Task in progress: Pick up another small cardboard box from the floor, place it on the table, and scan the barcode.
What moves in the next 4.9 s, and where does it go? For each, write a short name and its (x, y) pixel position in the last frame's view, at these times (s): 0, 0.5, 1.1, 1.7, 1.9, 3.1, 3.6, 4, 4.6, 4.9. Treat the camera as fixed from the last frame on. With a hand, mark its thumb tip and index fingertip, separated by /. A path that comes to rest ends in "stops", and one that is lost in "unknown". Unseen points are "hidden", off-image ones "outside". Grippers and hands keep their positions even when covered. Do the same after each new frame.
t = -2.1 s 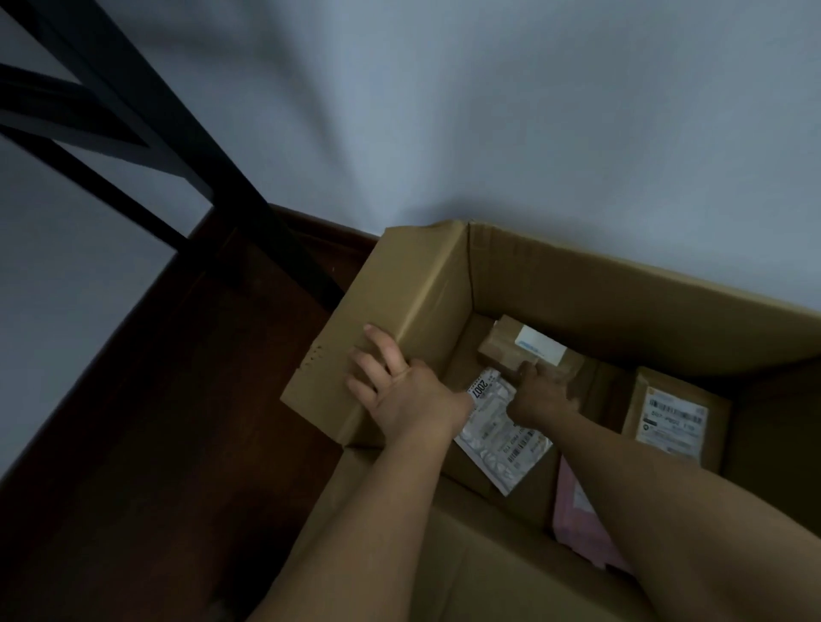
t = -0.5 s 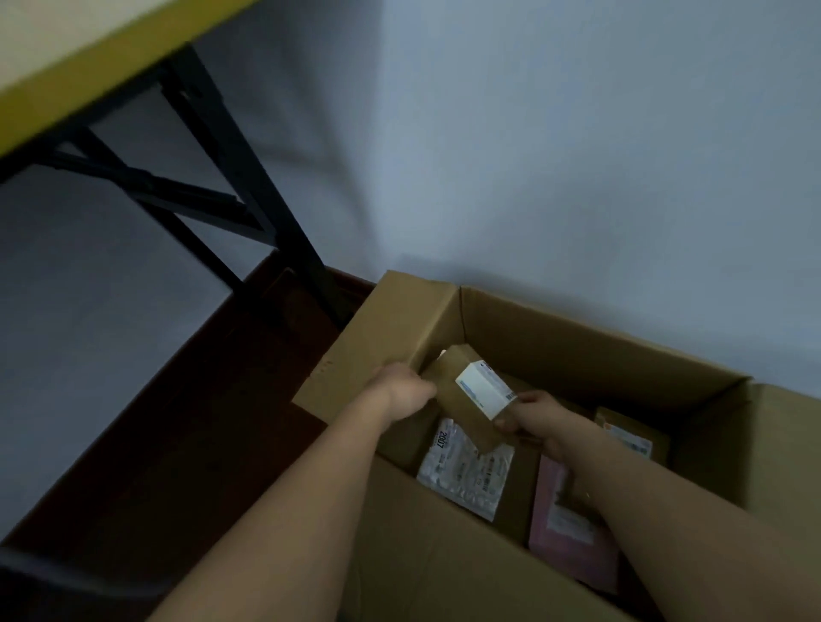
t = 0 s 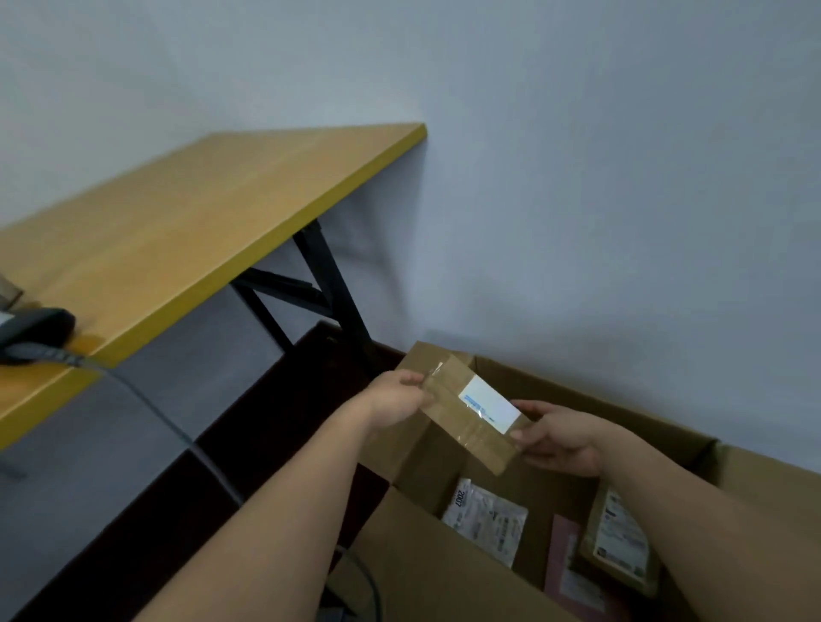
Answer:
small flat cardboard box with blue-and-white label: (475, 413) (459, 332) (281, 204) outside outside outside outside outside outside outside
left hand: (436, 393)/(425, 372) (413, 328)/(397, 308) (65, 162)/(99, 193) outside outside outside outside outside outside outside
right hand: (511, 444)/(502, 406) (505, 334)/(512, 338) (355, 121)/(354, 159) outside outside outside outside outside outside outside

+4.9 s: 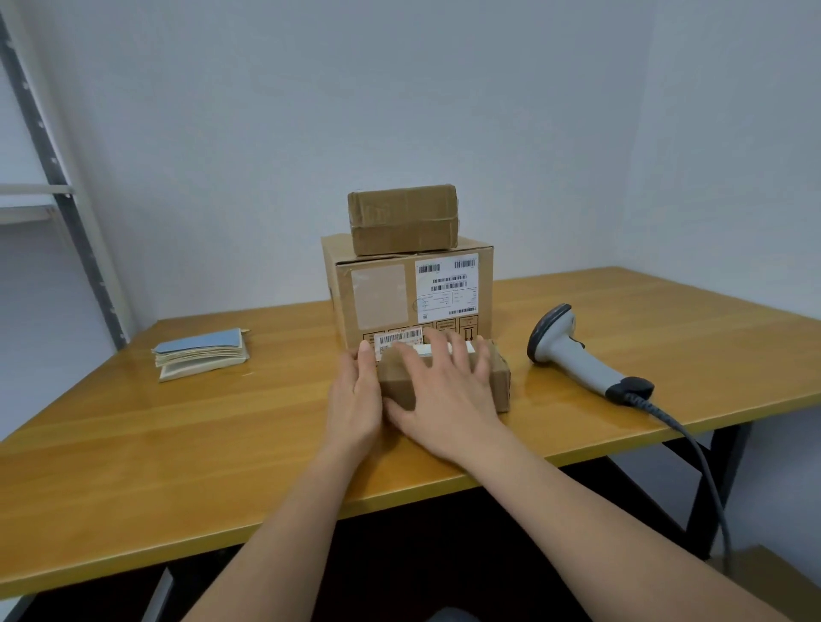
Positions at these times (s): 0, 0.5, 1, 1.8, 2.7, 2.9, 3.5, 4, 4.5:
small flat cardboard box with blue-and-white label: (443, 375) (444, 375) (443, 380) (458, 346) (448, 351) (443, 355) (425, 355) (428, 357) (437, 353)
gray corded barcode scanner: (581, 359) (581, 359) (581, 359) (581, 359) (581, 359) (581, 359) (562, 348) (554, 328) (624, 313)
left hand: (361, 340)/(374, 349) (348, 338)/(369, 350) (359, 338)/(385, 356) (415, 350)/(396, 334) (441, 404)/(387, 333) (431, 403)/(381, 331) (415, 395)/(364, 326) (402, 402)/(370, 329) (423, 395)/(380, 329)
right hand: (379, 393)/(394, 338) (386, 421)/(384, 359) (407, 422)/(396, 363) (503, 335)/(493, 316) (511, 340)/(493, 338) (509, 358)/(498, 340) (571, 368)/(579, 354) (557, 359)/(564, 353) (581, 318)/(587, 332)

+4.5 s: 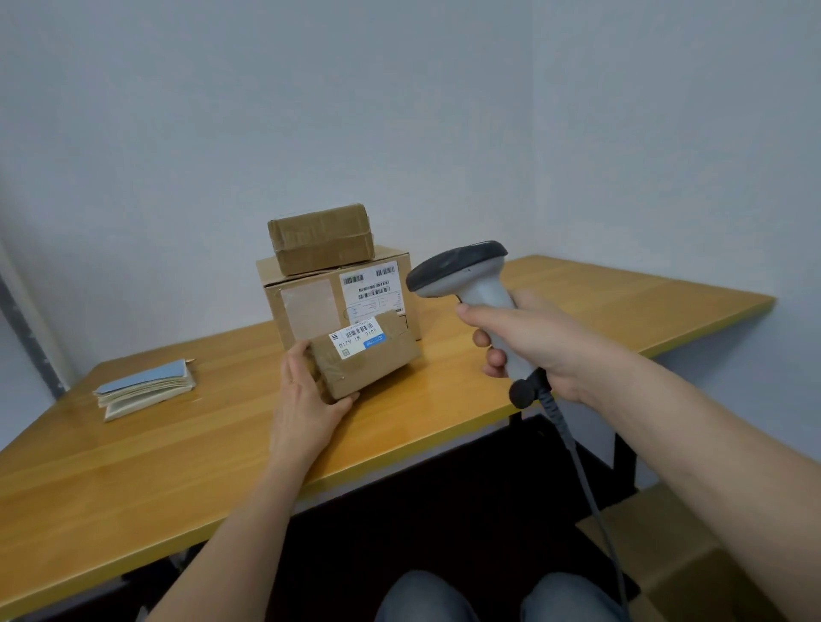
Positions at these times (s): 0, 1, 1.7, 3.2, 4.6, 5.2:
gray corded barcode scanner: (484, 298) (497, 300) (518, 296) (514, 295) (467, 319) (452, 326)
left hand: (357, 391)/(310, 338) (357, 388)/(306, 336) (362, 388)/(306, 337) (363, 379)/(304, 336) stops
right hand: (453, 306)/(461, 316) (463, 315)/(479, 324) (483, 301)/(495, 314) (478, 307)/(489, 322) (480, 342)/(478, 302) (458, 339)/(463, 321)

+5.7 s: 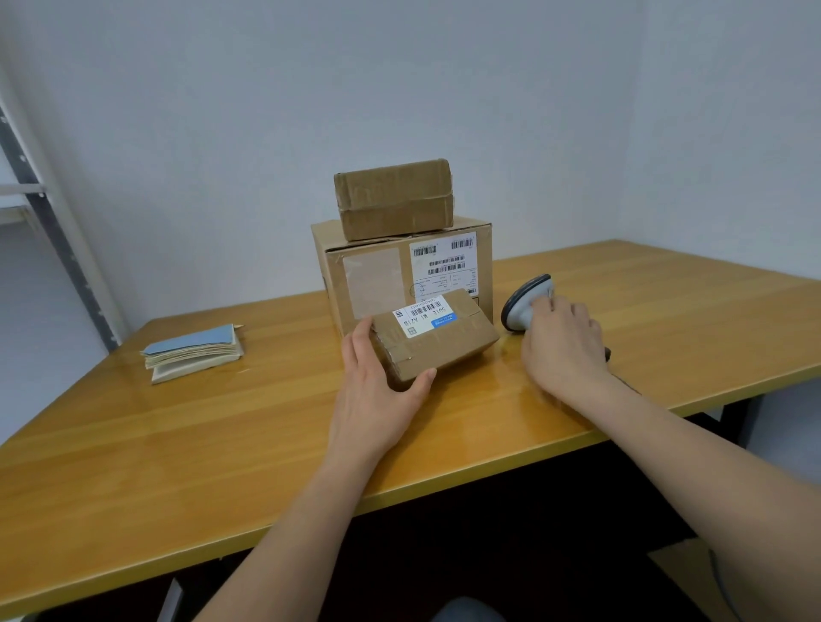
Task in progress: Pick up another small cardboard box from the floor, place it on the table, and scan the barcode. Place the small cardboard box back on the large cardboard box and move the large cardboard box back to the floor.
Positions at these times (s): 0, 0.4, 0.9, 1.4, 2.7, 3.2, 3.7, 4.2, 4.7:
small flat cardboard box with blue-and-white label: (432, 336) (428, 337) (420, 348) (445, 337) outside outside stops
gray corded barcode scanner: (531, 312) (550, 320) stops
left hand: (435, 366)/(373, 309) (435, 368)/(371, 308) (413, 376)/(366, 330) (419, 331)/(412, 322) outside outside (676, 285)/(649, 289) (351, 194)/(362, 225) (307, 152)/(302, 185)
right hand: (537, 329)/(538, 307) (491, 327)/(502, 309) (492, 373)/(495, 361) (548, 366)/(545, 338) outside outside outside (583, 167)/(560, 203) (465, 109)/(465, 146)

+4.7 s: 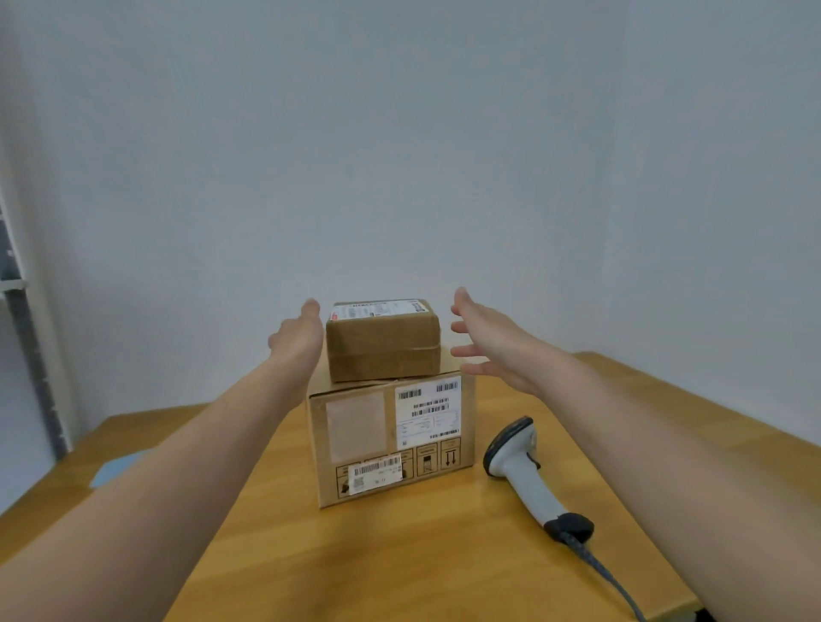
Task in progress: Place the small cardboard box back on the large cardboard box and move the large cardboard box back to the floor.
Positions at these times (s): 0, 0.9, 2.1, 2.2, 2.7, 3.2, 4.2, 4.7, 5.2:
small taped cardboard box with red-marked label: (384, 340) (430, 334) (810, 490) outside outside outside hidden hidden hidden
large closed cardboard box with shipping labels: (391, 430) (391, 430) (391, 430) (391, 430) (391, 430) (391, 430) (391, 430) (391, 430) (387, 407)
left hand: (302, 302)/(293, 322) (354, 302)/(373, 331) (678, 419)/(696, 456) (714, 444)/(738, 489) outside outside (536, 426)/(543, 442) (384, 391)/(388, 387) (332, 375)/(333, 378)
right hand: (456, 286)/(454, 304) (496, 291)/(483, 309) outside outside outside outside (645, 386)/(608, 407) (486, 372)/(479, 369) (454, 373)/(460, 354)

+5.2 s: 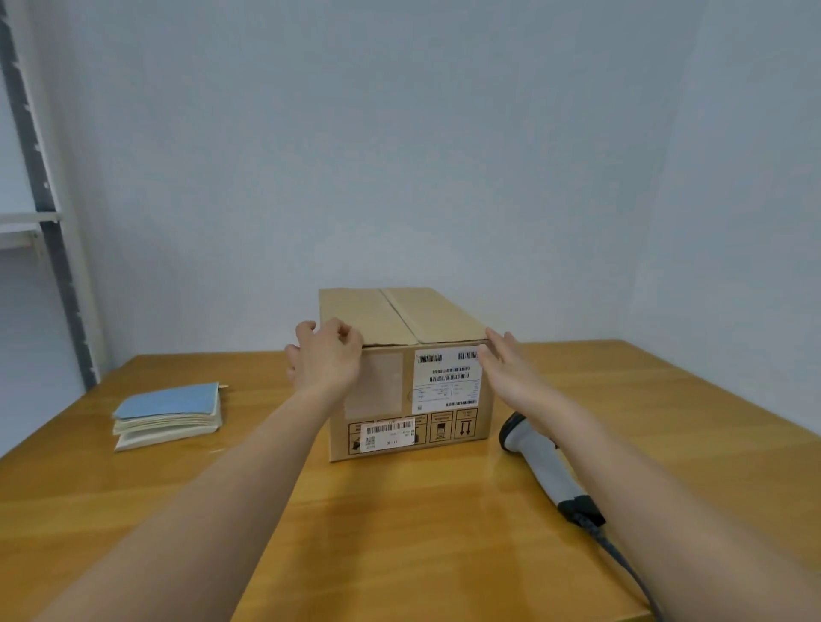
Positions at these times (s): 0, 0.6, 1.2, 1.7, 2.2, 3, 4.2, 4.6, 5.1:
large closed cardboard box with shipping labels: (405, 371) (405, 370) (398, 388) (402, 400) (413, 401) (420, 375) (439, 385) (447, 437) (459, 459)
left hand: (352, 331)/(353, 335) (347, 335)/(347, 323) (325, 349)/(331, 337) (314, 374)/(321, 357) (293, 426)/(310, 388) (275, 528)/(306, 486) (141, 546)/outside (123, 390)/(235, 434) (112, 203)/(345, 305)
right hand: (479, 341)/(486, 323) (472, 355)/(484, 332) (473, 376)/(484, 348) (495, 416)/(503, 379) (551, 450)/(544, 445) (559, 424)/(583, 390) (700, 376)/(632, 374) outside/(652, 401) outside/(813, 332)

